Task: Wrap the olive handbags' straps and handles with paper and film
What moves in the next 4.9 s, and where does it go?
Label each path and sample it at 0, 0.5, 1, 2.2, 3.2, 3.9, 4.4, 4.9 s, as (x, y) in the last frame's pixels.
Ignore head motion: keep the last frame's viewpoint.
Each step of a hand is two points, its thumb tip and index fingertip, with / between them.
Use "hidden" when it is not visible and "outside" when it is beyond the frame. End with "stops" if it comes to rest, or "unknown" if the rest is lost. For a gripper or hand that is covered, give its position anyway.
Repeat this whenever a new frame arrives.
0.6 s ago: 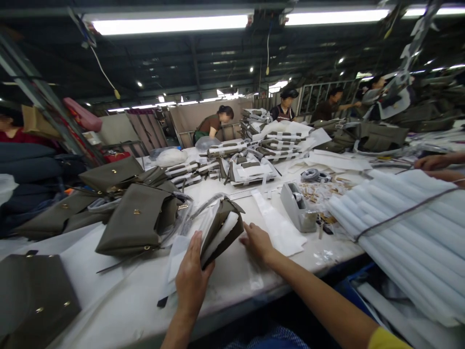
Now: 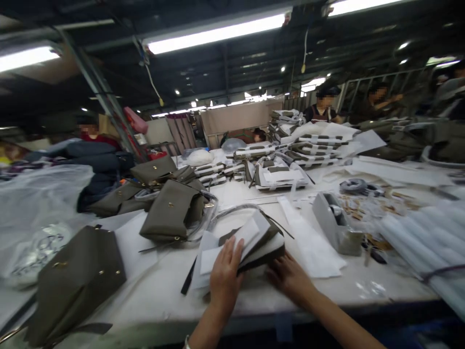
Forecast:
olive handbag with white foam padding: (238, 248) (245, 255) (247, 254) (247, 255) (249, 253) (248, 253) (249, 253) (248, 258)
white wrapping paper strip: (280, 302) (280, 302) (280, 302) (272, 229) (261, 219) (260, 219) (260, 219) (268, 236)
left hand: (231, 270)/(241, 241) (245, 269)/(261, 252) (252, 274)/(267, 260) (268, 279)/(271, 263) (267, 267)/(271, 261) (266, 267)/(269, 262) (267, 268)/(269, 262) (260, 278)/(270, 262)
right hand: (267, 271)/(262, 260) (282, 281)/(267, 259) (290, 277)/(271, 261) (262, 224)/(266, 223) (260, 217)/(261, 222) (258, 215)/(259, 220) (259, 213)/(260, 219) (264, 226)/(262, 229)

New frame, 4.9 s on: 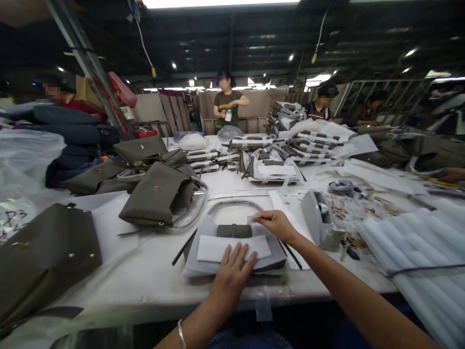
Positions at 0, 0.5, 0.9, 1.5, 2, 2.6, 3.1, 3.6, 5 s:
white wrapping paper strip: (256, 229) (261, 235) (259, 244) (261, 245) (263, 241) (261, 248) (265, 279) (268, 281) (264, 242)
left hand: (243, 268)/(256, 253) (245, 268)/(255, 253) (246, 268)/(255, 253) (254, 277)/(263, 261) (254, 274)/(263, 261) (250, 273)/(262, 259) (251, 273)/(263, 259) (252, 273)/(264, 259) (260, 269)/(263, 260)
right hand: (254, 219)/(251, 221) (271, 233)/(264, 233) (277, 252)/(262, 251) (271, 278)/(262, 266) (253, 237)/(251, 233) (271, 308)/(265, 290) (272, 300)/(270, 308) (279, 314)/(278, 321) unknown

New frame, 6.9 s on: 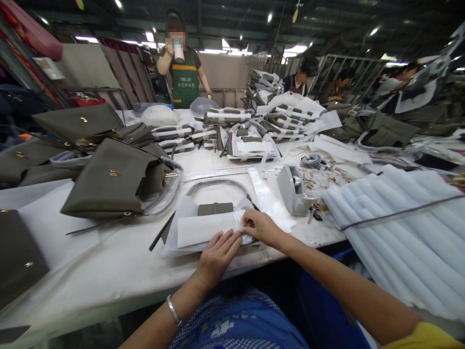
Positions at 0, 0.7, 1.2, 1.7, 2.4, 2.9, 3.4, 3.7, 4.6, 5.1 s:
piece of clear tape: hidden hidden hidden hidden (307, 221) (313, 226) (261, 260) (244, 251) (241, 238) (240, 235)
right hand: (242, 230)/(245, 228) (245, 226)/(245, 224) (300, 180)/(302, 188) unknown

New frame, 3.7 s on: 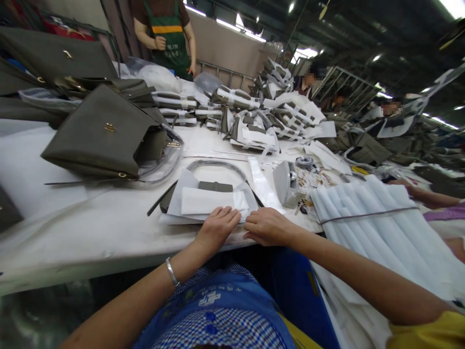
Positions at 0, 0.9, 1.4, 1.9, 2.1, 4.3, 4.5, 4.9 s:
olive handbag with white foam padding: (211, 202) (211, 201) (210, 200) (210, 199) (210, 200) (215, 201) (218, 199) (223, 197)
piece of clear tape: (241, 228) (240, 216) (238, 214) (237, 211) (237, 210) (241, 214) hidden hidden
right hand: (244, 236)/(251, 230) (242, 222)/(245, 223) unknown

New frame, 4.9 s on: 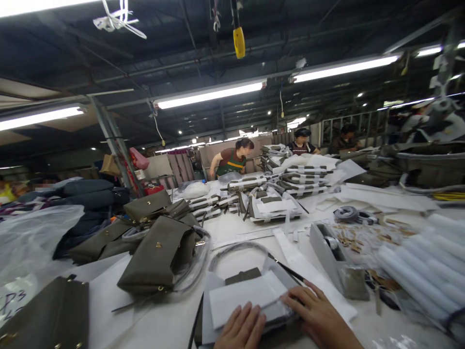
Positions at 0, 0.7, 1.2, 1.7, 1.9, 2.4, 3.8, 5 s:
olive handbag with white foam padding: (247, 298) (247, 293) (246, 292) (239, 298) (242, 297) (245, 297) (231, 283) (240, 277)
white wrapping paper strip: (307, 269) (307, 269) (307, 269) (307, 269) (307, 269) (307, 269) (302, 275) outside
left hand: (254, 332)/(263, 318) (224, 334)/(239, 310) (230, 338)/(238, 310) (231, 338)/(236, 310) (231, 338)/(236, 309) (226, 339)/(235, 309) (222, 319)/(219, 293) (229, 313)/(228, 291)
right hand: (310, 318)/(279, 298) (294, 331)/(280, 315) (273, 310)/(269, 309) (247, 311)/(236, 287) (243, 306)/(237, 286) (244, 332)/(237, 295) (305, 296)/(301, 296) (241, 341)/(235, 330)

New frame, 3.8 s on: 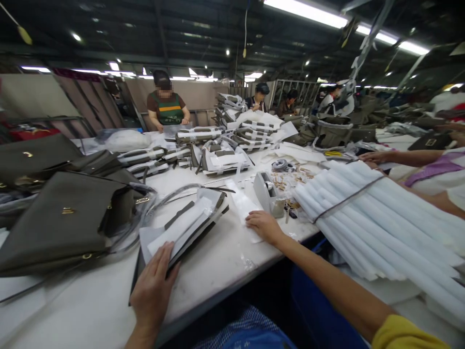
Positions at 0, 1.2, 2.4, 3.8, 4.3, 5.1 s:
olive handbag with white foam padding: (183, 231) (194, 224) (209, 246) (214, 238) (216, 238) (218, 238)
white wrapping paper strip: (246, 211) (215, 284) (185, 225) (194, 260) (194, 251) (198, 253)
left hand: (175, 261)/(170, 243) (182, 255)/(181, 238) (210, 275)/(216, 257) (207, 274)/(202, 260) (206, 276)/(208, 258) (210, 276)/(210, 255)
right hand: (247, 225)/(244, 225) (195, 270)/(189, 265) (173, 214)/(178, 215) (216, 267)/(202, 277) (197, 235)/(193, 234) (223, 294)/(213, 289)

